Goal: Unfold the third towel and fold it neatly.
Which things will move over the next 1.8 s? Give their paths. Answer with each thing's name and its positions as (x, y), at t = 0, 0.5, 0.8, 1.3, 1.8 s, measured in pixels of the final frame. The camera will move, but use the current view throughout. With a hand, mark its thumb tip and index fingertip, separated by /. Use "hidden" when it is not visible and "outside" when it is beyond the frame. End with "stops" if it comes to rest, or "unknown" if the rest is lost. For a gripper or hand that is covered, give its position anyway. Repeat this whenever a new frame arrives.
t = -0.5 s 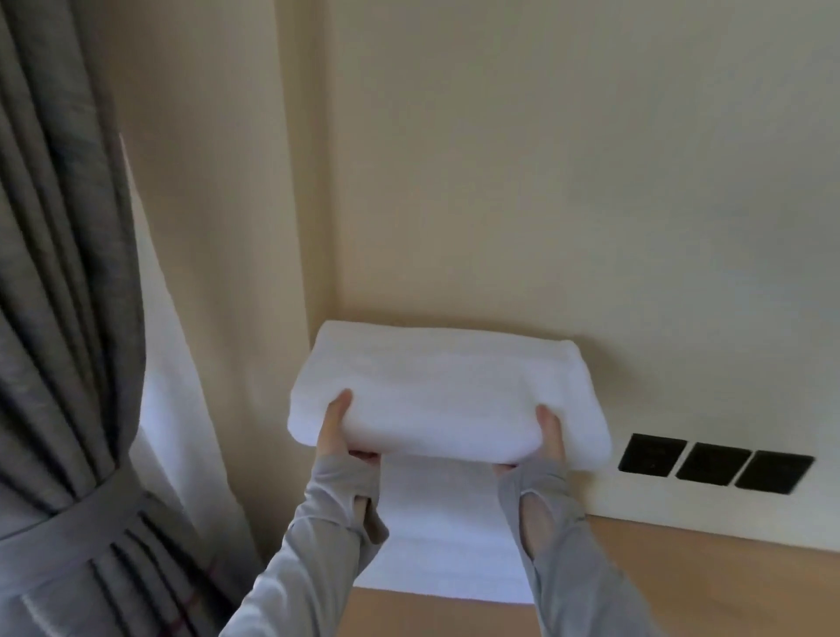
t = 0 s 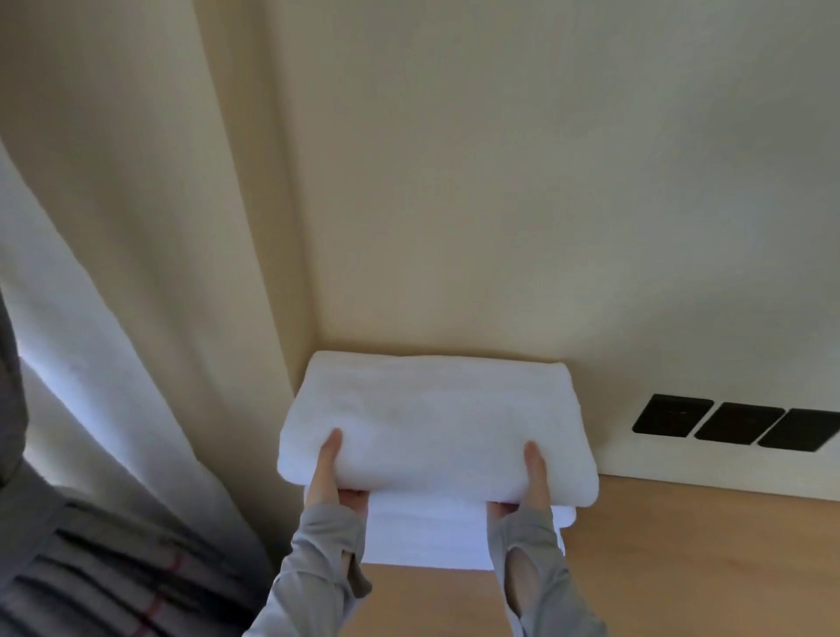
left hand: (346, 430)/(343, 435) (314, 394)/(320, 421) (320, 393)/(309, 414) (328, 400)/(312, 425) (445, 405)/(433, 368)
right hand: (523, 439)/(513, 449) (568, 406)/(555, 440) (551, 401)/(560, 409) (556, 415)/(562, 422) (459, 404)/(463, 371)

